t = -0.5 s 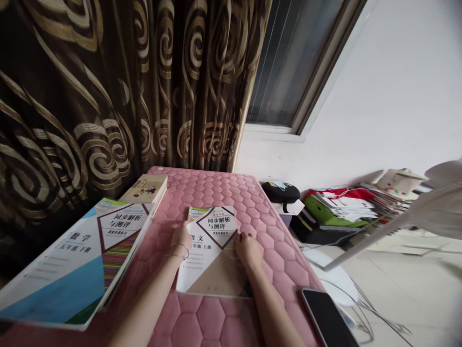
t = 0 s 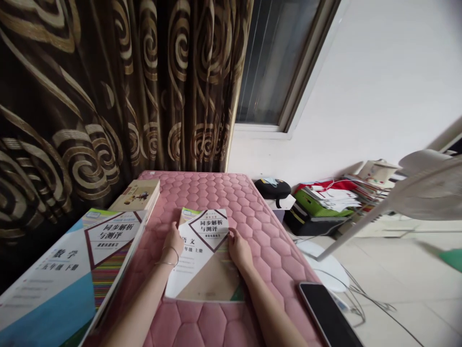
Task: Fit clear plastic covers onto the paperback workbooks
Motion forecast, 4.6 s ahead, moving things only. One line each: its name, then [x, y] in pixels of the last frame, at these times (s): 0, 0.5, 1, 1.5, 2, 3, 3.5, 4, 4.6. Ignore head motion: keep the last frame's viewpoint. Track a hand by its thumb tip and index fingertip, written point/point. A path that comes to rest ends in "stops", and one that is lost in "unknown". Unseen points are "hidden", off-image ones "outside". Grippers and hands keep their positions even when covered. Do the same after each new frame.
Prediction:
left hand: [176, 235]/[175, 223] [176, 234]/[177, 228] [185, 218]/[180, 215] [182, 212]/[178, 213] [180, 213]/[176, 216] unknown
right hand: [231, 236]/[229, 229] [228, 235]/[225, 228] [223, 214]/[224, 217] [221, 208]/[221, 213] [207, 218]/[207, 209] [212, 229]/[214, 218] [205, 265]/[206, 247] [212, 282]/[209, 258] [217, 261]/[210, 246]

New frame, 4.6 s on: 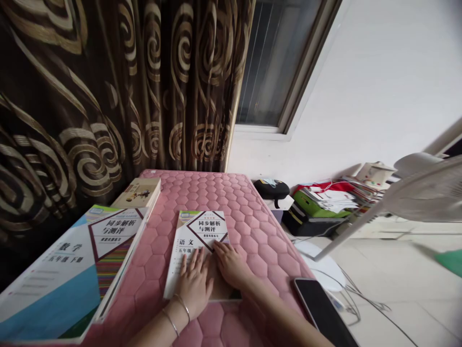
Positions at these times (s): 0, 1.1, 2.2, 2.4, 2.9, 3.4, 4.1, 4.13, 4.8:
left hand: [210, 277]/[211, 255] [192, 220]/[189, 211] [191, 271]/[191, 251] [193, 270]/[191, 250] [200, 226]/[197, 215] [197, 226]/[194, 215] [187, 263]/[185, 244] [184, 268]/[183, 248] [173, 285]/[176, 262]
right hand: [215, 257]/[209, 243] [214, 223]/[213, 214] [195, 268]/[197, 249] [208, 272]/[210, 252] [208, 273]/[210, 253] [201, 230]/[201, 220] [210, 222]/[215, 213] [210, 222]/[215, 213] [175, 234]/[187, 214]

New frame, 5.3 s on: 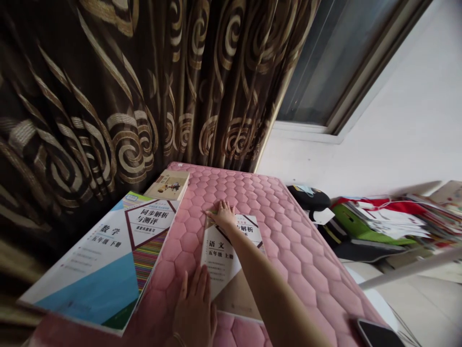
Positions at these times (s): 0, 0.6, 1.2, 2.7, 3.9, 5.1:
white and tan Chinese workbook: [234, 264] [234, 264] [234, 264] [238, 260] hidden [243, 249]
clear plastic book cover: [235, 265] [235, 265] [235, 265] [239, 261] hidden [244, 236]
left hand: [204, 305]/[210, 275] [197, 336]/[208, 301] [207, 309]/[212, 293] [220, 257]/[218, 238] [213, 248]/[212, 235] [210, 271]/[219, 252]
right hand: [207, 210]/[221, 200] [197, 278]/[202, 241] [205, 211]/[214, 200] [262, 270]/[262, 250] unknown

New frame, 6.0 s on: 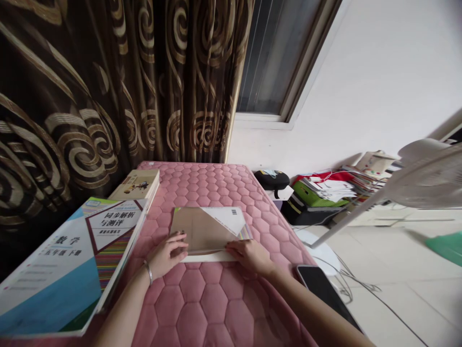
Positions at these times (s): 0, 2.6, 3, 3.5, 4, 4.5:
white and tan Chinese workbook: [211, 232] [210, 278] [212, 277] [212, 277] [213, 281] [213, 272]
clear plastic book cover: [211, 222] [205, 212] stops
left hand: [186, 253]/[189, 246] [200, 321]/[207, 304] [201, 333]/[210, 303] [199, 326]/[209, 310] [174, 275]/[180, 272] [168, 232]/[164, 226]

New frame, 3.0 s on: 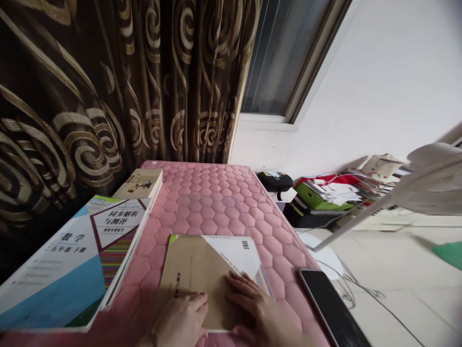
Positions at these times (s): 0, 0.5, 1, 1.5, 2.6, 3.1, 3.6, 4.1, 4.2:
white and tan Chinese workbook: [214, 278] [215, 278] [216, 282] [216, 273] [216, 261] [216, 263] stops
clear plastic book cover: [211, 215] [211, 215] [211, 215] [211, 215] [210, 205] [202, 207] [197, 203] stops
left hand: [204, 333]/[212, 304] [201, 326]/[211, 310] [178, 275]/[184, 272] [172, 231]/[167, 225] [184, 199]/[181, 198] [177, 217]/[177, 212] [181, 222]/[180, 211] [181, 222]/[180, 213] [179, 224]/[179, 217]
right hand: [236, 338]/[224, 299] [240, 331]/[228, 324] [237, 271]/[241, 281] [234, 223]/[233, 227] [195, 239]/[194, 226] [191, 250]/[191, 231] stops

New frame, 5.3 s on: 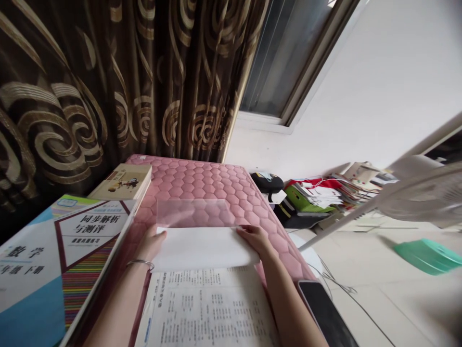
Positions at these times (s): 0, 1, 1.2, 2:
clear plastic book cover: [195, 213] [204, 202] [203, 202] [198, 211]
left hand: [166, 232]/[167, 229] [174, 223]/[173, 217] [174, 223]/[172, 218] [170, 226]/[164, 231]
right hand: [236, 229]/[239, 230] [245, 225]/[248, 228] [245, 224]/[247, 222] [240, 230]/[251, 236]

